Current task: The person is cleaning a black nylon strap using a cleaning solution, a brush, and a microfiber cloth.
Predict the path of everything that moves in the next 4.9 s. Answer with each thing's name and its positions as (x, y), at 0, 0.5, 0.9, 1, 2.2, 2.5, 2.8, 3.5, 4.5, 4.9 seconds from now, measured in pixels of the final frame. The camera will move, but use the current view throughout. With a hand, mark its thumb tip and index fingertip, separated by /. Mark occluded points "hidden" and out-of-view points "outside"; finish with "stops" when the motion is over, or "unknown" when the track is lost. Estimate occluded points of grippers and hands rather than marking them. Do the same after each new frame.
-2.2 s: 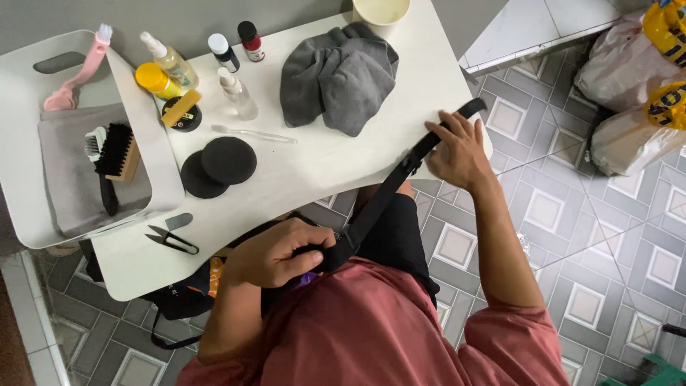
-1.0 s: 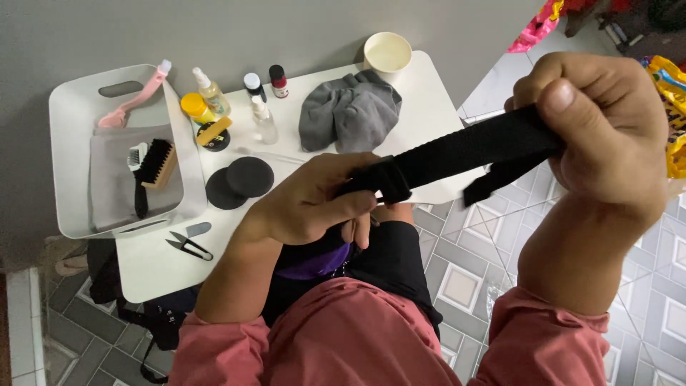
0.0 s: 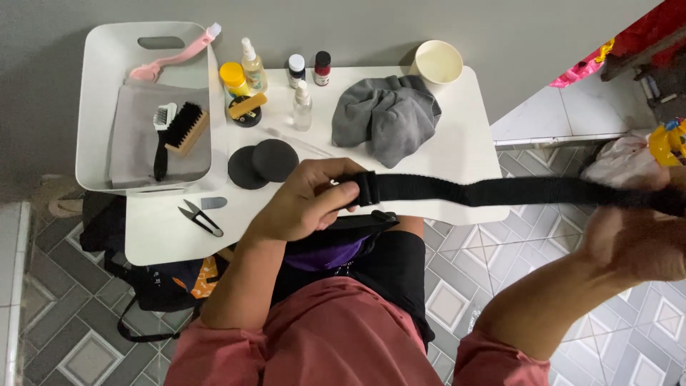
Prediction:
black nylon strap with buckle: (466, 193) (386, 199) (382, 196) (383, 203) (384, 213) (381, 211) (398, 195) (457, 215) (355, 203) (367, 199)
left hand: (356, 187)/(370, 191) (353, 199)/(379, 200) (355, 195)/(382, 192) (361, 195)/(389, 187) (376, 207)/(399, 202) (371, 205)/(391, 198) (344, 212)/(371, 174) (366, 232)/(372, 204) (337, 191)/(340, 193) (350, 193)/(358, 170)
right hand: outside (404, 195)/(392, 202) (407, 185)/(396, 193) (421, 176)/(411, 184) (397, 209)/(385, 210) (398, 210)/(387, 216) (477, 167)/(464, 161) (656, 201)/(658, 196) (381, 209)/(393, 191) (368, 212)/(380, 199)

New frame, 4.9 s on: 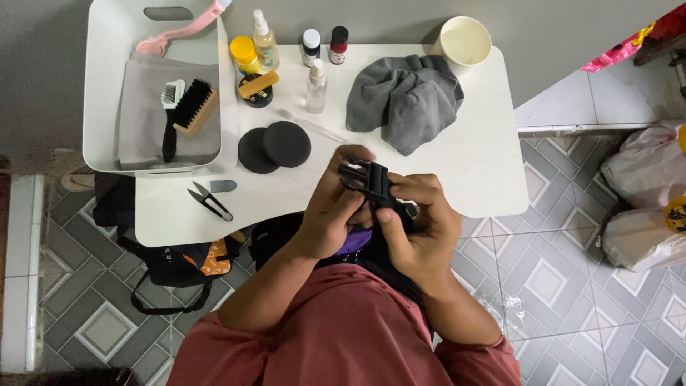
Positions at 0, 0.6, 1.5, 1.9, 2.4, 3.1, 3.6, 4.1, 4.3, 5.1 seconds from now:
black nylon strap with buckle: (382, 193) (391, 194) (390, 200) (394, 199) (391, 205) (406, 228) (398, 231) (395, 222) (393, 221) (392, 214)
left hand: (363, 187)/(373, 162) (391, 201)/(392, 168) (366, 200)/(384, 173) (370, 195)/(400, 171) (361, 192)/(394, 184) (401, 255)/(397, 202) (398, 256)/(405, 198) (399, 241)/(410, 200) (398, 237)/(408, 199) (382, 212)/(402, 192)
right hand: (382, 208)/(395, 194) (400, 192)/(408, 196) (410, 200)/(400, 211) (408, 205)/(400, 203) (415, 220)/(404, 219) (445, 227)/(423, 235) (426, 235)/(413, 232) (423, 233)/(406, 229) (421, 232)/(402, 227) (406, 213)/(394, 210)

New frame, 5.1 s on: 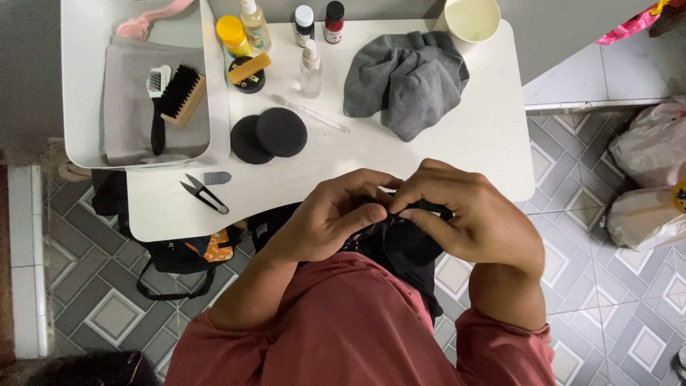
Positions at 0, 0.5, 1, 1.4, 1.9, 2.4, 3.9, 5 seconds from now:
black nylon strap with buckle: (390, 214) (392, 215) (395, 218) (397, 221) (402, 223) (392, 217) (392, 208) (400, 202)
left hand: (380, 212)/(401, 188) (383, 216)/(399, 189) (380, 206)/(386, 211) (384, 207)/(390, 215) (394, 212)/(393, 220) (377, 196)/(384, 209) (399, 226)/(394, 189) (389, 217)/(393, 151)
right hand: (405, 214)/(393, 210) (410, 222)/(399, 218) (408, 210)/(396, 207) (408, 220)/(401, 214) (412, 218)/(401, 215) (400, 207)/(392, 207) (407, 207)/(395, 199) (416, 198)/(401, 210)

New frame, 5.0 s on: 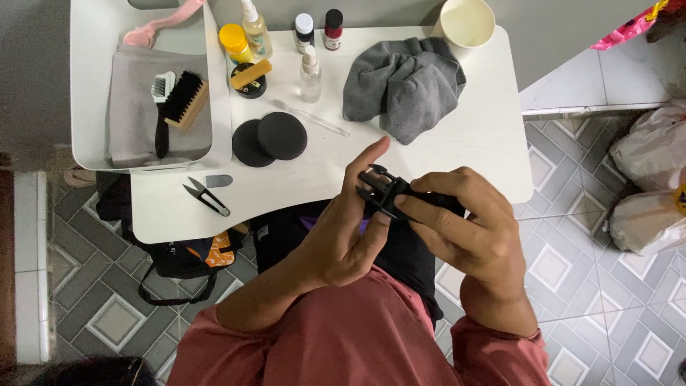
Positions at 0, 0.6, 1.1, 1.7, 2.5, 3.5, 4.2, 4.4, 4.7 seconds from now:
black nylon strap with buckle: (397, 198) (392, 205) (394, 199) (394, 209) (396, 216) (389, 194) (386, 214) (401, 229) (443, 242)
left hand: (386, 214)/(389, 149) (388, 226)/(404, 169) (392, 223)/(392, 172) (401, 237)/(402, 184) (401, 246)/(406, 188) (387, 204)/(400, 172) (365, 180)/(378, 155) (364, 179)/(379, 157) (364, 183)/(371, 153)
right hand: (412, 194)/(398, 205) (405, 220)/(396, 203) (390, 224)/(400, 183) (410, 202)/(405, 207) (393, 210)/(393, 210) (393, 204)/(405, 201) (403, 257)/(411, 231) (457, 278)/(436, 286) (543, 296)/(534, 296)

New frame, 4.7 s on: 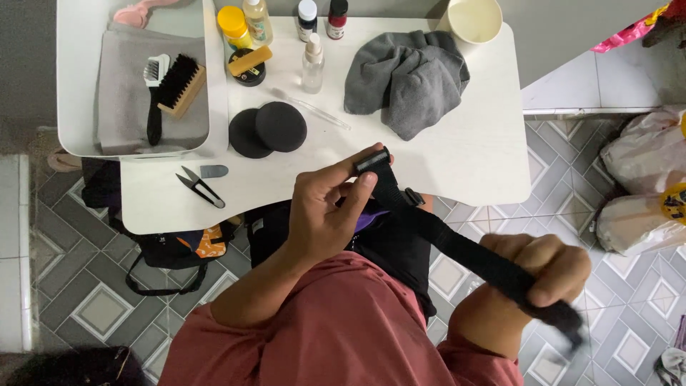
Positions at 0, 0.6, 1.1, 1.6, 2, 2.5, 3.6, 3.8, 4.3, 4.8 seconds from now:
black nylon strap with buckle: (450, 242) (473, 260) (448, 263) (450, 247) (442, 229) (441, 221) (431, 226) (429, 223) (426, 217) (423, 214)
left hand: (371, 180)/(379, 148) (391, 212)/(414, 196) (404, 235)/(422, 203) (410, 233)/(423, 209) (413, 234)/(429, 212) (416, 236)/(429, 212) (419, 213)/(431, 191) (417, 210)/(429, 189) (414, 204)/(426, 185) (410, 216)/(427, 188)
right hand: (550, 299)/(540, 298) (621, 261)/(669, 251) (512, 251)/(543, 228) (479, 269)/(493, 234) (473, 249)/(460, 234) (454, 241)/(439, 221) (435, 214)/(426, 220) (438, 213)/(429, 212) (434, 206)/(431, 200) (429, 207)/(425, 202)

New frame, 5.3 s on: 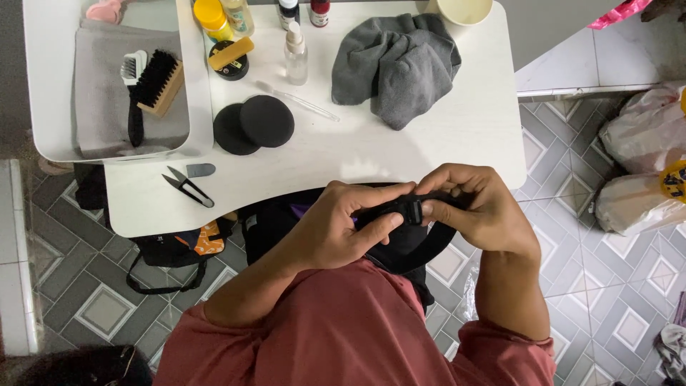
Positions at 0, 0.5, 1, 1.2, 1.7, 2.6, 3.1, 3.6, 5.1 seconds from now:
black nylon strap with buckle: (414, 213) (414, 217) (413, 215) (410, 214) (406, 206) (400, 201) (401, 207) (405, 216) (404, 205)
left hand: (398, 217)/(418, 184) (402, 221)/(422, 187) (395, 218)/(414, 186) (394, 217)/(412, 185) (390, 211)/(399, 185) (384, 205)/(388, 188) (384, 207)/(395, 206) (385, 222)/(394, 222) (387, 214)/(398, 215)
right hand: (421, 210)/(414, 199) (422, 209)/(417, 205) (420, 206)/(416, 205) (414, 202)/(410, 204) (409, 200)/(407, 194) (403, 196)/(401, 180) (399, 229)/(407, 208) (412, 224)/(411, 210) (410, 204)/(409, 215)

